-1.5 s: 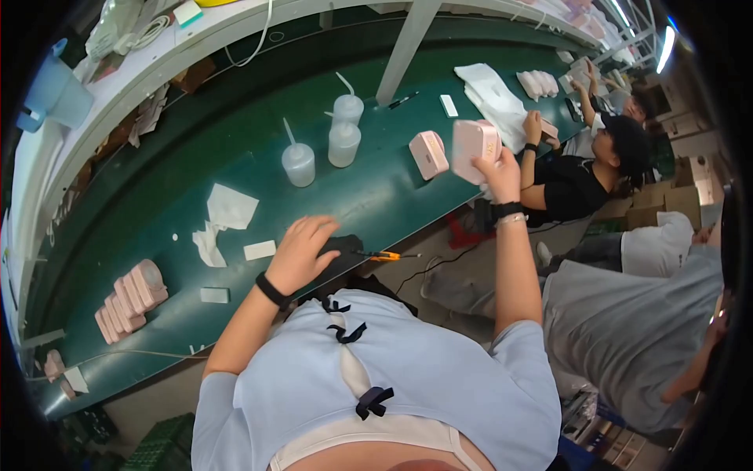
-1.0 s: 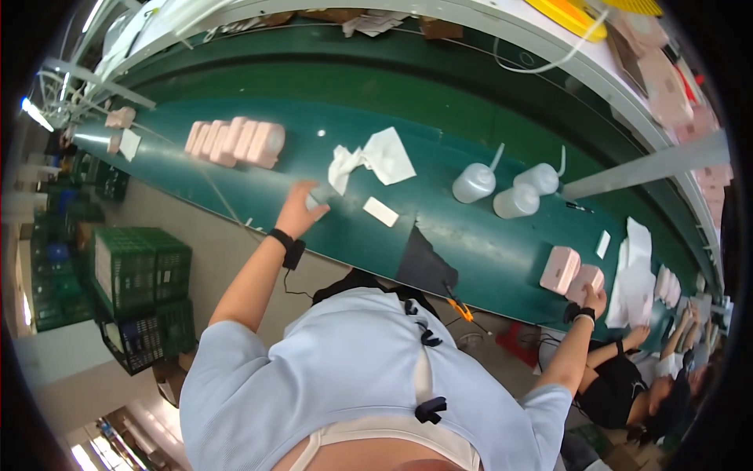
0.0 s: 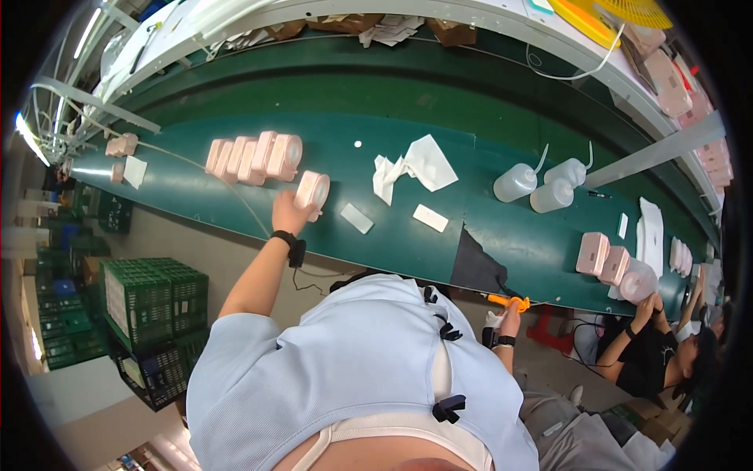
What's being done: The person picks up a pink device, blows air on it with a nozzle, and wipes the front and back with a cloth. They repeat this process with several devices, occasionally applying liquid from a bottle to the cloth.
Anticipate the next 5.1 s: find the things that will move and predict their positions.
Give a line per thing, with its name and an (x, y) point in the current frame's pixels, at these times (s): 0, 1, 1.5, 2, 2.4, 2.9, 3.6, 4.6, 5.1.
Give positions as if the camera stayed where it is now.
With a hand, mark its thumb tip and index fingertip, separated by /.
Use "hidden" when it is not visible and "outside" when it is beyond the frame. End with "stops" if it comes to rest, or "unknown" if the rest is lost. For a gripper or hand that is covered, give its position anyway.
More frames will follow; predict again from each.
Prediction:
pink device: (312, 193) (228, 238) (223, 268) (206, 262) (181, 271) (232, 248) (292, 256) (336, 248) (332, 253)
orange air blow gun: (513, 303) (293, 254) (288, 259) (305, 249) (354, 273) (476, 274) (524, 305) (507, 306) (507, 306)
white wiping cloth: hidden hidden hidden hidden hidden hidden hidden (353, 226) (421, 196)
left hand: (313, 207)/(296, 194) (252, 245)/(241, 227) (231, 263)/(242, 253) (234, 260)/(247, 248) (215, 252)/(238, 230) (249, 231)/(273, 217) (303, 225)/(334, 225) (335, 220)/(369, 222) (340, 216)/(374, 225)
right hand: (516, 300)/(507, 300) (343, 261)/(357, 248) (337, 269)/(350, 253) (352, 264)/(365, 248) (393, 285)/(399, 271) (469, 284)/(475, 276) (521, 291)/(515, 298) (376, 264)/(352, 242) (426, 211)/(424, 183)

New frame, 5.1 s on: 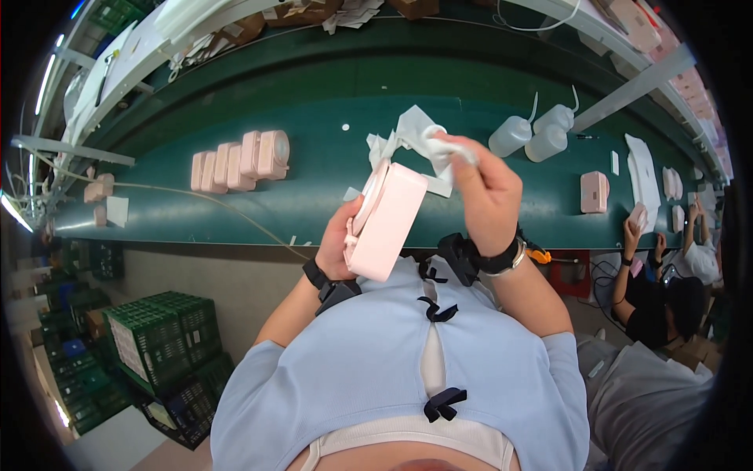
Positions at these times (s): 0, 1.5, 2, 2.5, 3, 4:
pink device: (385, 220) (355, 199) (327, 204) (294, 186) (342, 168) (636, 207)
white wiping cloth: (442, 154) (330, 235) (455, 199) (460, 203) (459, 209) hidden
left hand: (355, 196)/(392, 198) (339, 184)/(373, 181) (321, 171)/(358, 153) (310, 177)/(320, 161) (319, 170)/(329, 156) (463, 175)/(469, 175)
right hand: (451, 168)/(442, 142) (370, 273)/(350, 263) (462, 189)/(458, 180) (466, 190)/(461, 186) (452, 192)/(449, 175) (625, 224)/(628, 222)

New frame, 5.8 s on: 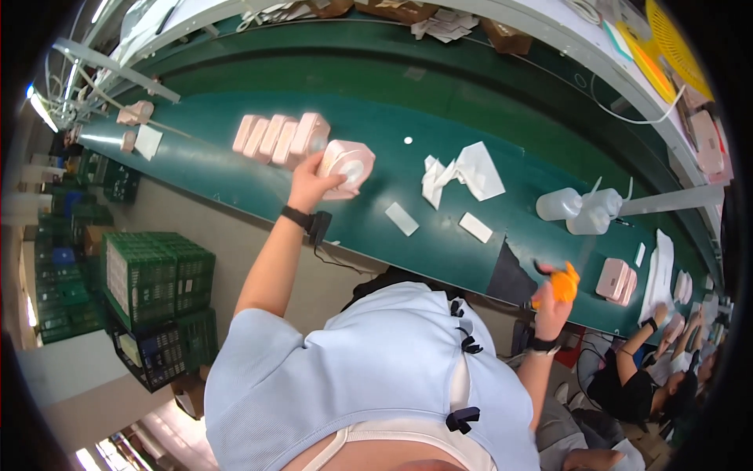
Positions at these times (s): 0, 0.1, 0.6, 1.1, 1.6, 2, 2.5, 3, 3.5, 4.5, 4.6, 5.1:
pink device: (346, 168) (332, 197) (288, 258) (286, 274) (281, 257) (289, 256) (353, 242) (387, 237) (402, 246) (427, 259) (433, 253) (435, 246)
orange air blow gun: (564, 284) (461, 264) (337, 288) (357, 289) (382, 311) (486, 293) (548, 325) (541, 322) (555, 323) stops
white and teal buffing block: (475, 227) (475, 227) (475, 227) (475, 227) (475, 227) (475, 227) (475, 227) (475, 227) (473, 223) (490, 238) (457, 284) (449, 283)
left hand: (341, 175)/(335, 155) (324, 196)/(324, 179) (286, 263)/(278, 233) (275, 273)/(290, 259) (281, 256)/(299, 247) (277, 229)/(308, 210) (331, 212)/(362, 197) (367, 215)/(398, 216) (376, 220)/(409, 232) (410, 229)/(442, 235) (413, 229)/(442, 234) (413, 223)/(445, 229)
right hand: (549, 283)/(548, 270) (470, 271)/(473, 257) (389, 283)/(409, 266) (406, 280)/(424, 264) (423, 297)/(441, 281) (494, 293)/(496, 282) (543, 310)/(545, 313) (527, 304)/(519, 305) (472, 238)/(476, 218) (470, 289)/(445, 263) (464, 296)/(438, 271) (454, 296)/(429, 272)

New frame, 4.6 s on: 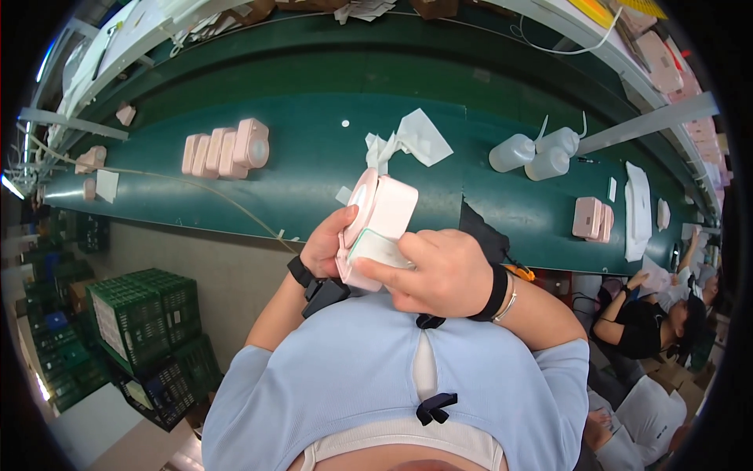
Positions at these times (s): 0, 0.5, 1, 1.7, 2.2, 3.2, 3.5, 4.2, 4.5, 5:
pink device: (376, 227) (378, 220) (371, 218) (351, 206) (352, 195) (346, 214) (348, 226) (363, 231) (352, 228) (287, 236)
orange air blow gun: (522, 272) (522, 272) (522, 272) (522, 272) (522, 272) (522, 272) (522, 272) (522, 272) (529, 267) (377, 257)
white and teal buffing block: (379, 251) (372, 251) (375, 233) (375, 216) (369, 154) (419, 130) (464, 175) (477, 165) stops
left hand: (349, 208)/(384, 206) (349, 202)/(386, 200) (341, 196)/(378, 194) (328, 191)/(358, 180) (328, 180)/(354, 171) (320, 195)/(349, 185) (330, 195)/(364, 179) (343, 210)/(368, 198) (328, 209)/(354, 211) (273, 231)/(280, 222)
right hand: (412, 263)/(371, 243) (403, 266)/(365, 246) (404, 245)/(371, 219) (380, 240)/(362, 201) (371, 197)/(358, 161) (420, 145)/(416, 122) (465, 189)/(475, 176) (502, 263)/(498, 259) (514, 264)/(508, 263) (421, 253)/(427, 230)

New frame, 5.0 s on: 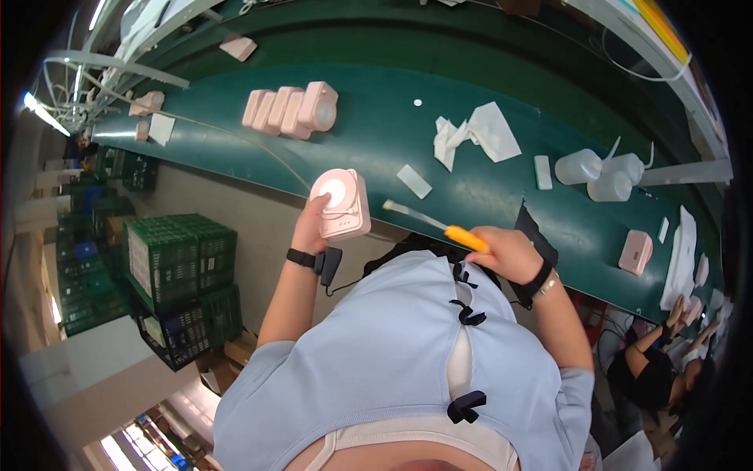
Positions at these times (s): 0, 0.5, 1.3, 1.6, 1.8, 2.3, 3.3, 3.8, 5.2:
pink device: (341, 204) (318, 212) (332, 181) (340, 166) (342, 167) (400, 207) (434, 218) (435, 213) (438, 234)
orange air blow gun: (466, 238) (356, 235) (489, 247) (565, 300) (563, 305) (566, 292) stops
white wiping cloth: hidden hidden hidden hidden hidden (525, 277) hidden hidden (493, 201)
left hand: (328, 196)/(337, 189) (310, 211)/(298, 185) (321, 181)/(335, 173) (348, 170)/(375, 158) (352, 166)/(382, 153) (358, 198)/(403, 171) (410, 213)/(443, 198) (412, 202)/(444, 191) (413, 222)/(454, 213)
right hand: (474, 247)/(484, 225) (422, 241)/(437, 223) (496, 261)/(503, 245) (553, 287)/(554, 289) (555, 287)/(555, 289) (537, 262)/(535, 255) (463, 222)/(454, 211) (475, 202)/(470, 189) (476, 220)/(463, 179)

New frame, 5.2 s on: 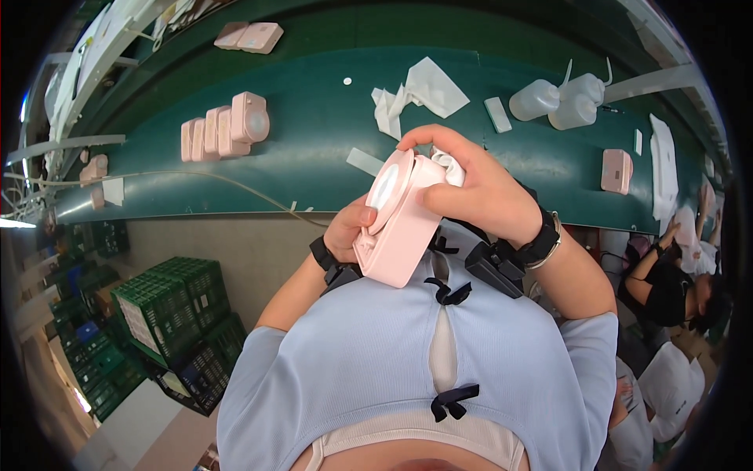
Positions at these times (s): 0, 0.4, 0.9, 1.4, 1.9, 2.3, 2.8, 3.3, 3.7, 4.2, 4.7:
pink device: (398, 218) (396, 218) (396, 205) (329, 195) (330, 193) (341, 189) (337, 188) (336, 205) (354, 211) (366, 200) (381, 214)
white wiping cloth: (447, 167) (444, 167) (456, 168) (464, 139) (464, 139) (464, 139) (464, 139) (464, 139) (461, 138) (357, 204) (416, 139)
translucent squeeze bottle: (534, 100) (534, 100) (534, 100) (534, 100) (518, 169) (510, 197) (510, 189) (550, 91) (545, 85) stops
left hand: (368, 213)/(411, 187) (367, 213)/(410, 189) (360, 202)/(407, 184) (306, 192)/(351, 167) (304, 191)/(350, 168) (308, 185)/(360, 165) (299, 186)/(356, 162) (298, 210)/(349, 179) (319, 206)/(371, 180) (336, 202)/(372, 189) (344, 213)/(394, 185)
right hand: (433, 194)/(406, 153) (429, 192)/(403, 152) (449, 166)/(424, 133) (511, 128)/(543, 125) (513, 187)/(531, 164) (503, 216)/(518, 195) (504, 203)/(519, 182) (524, 102)/(546, 100) (468, 136)/(476, 128) (402, 214)/(377, 210) (437, 158)/(419, 130)

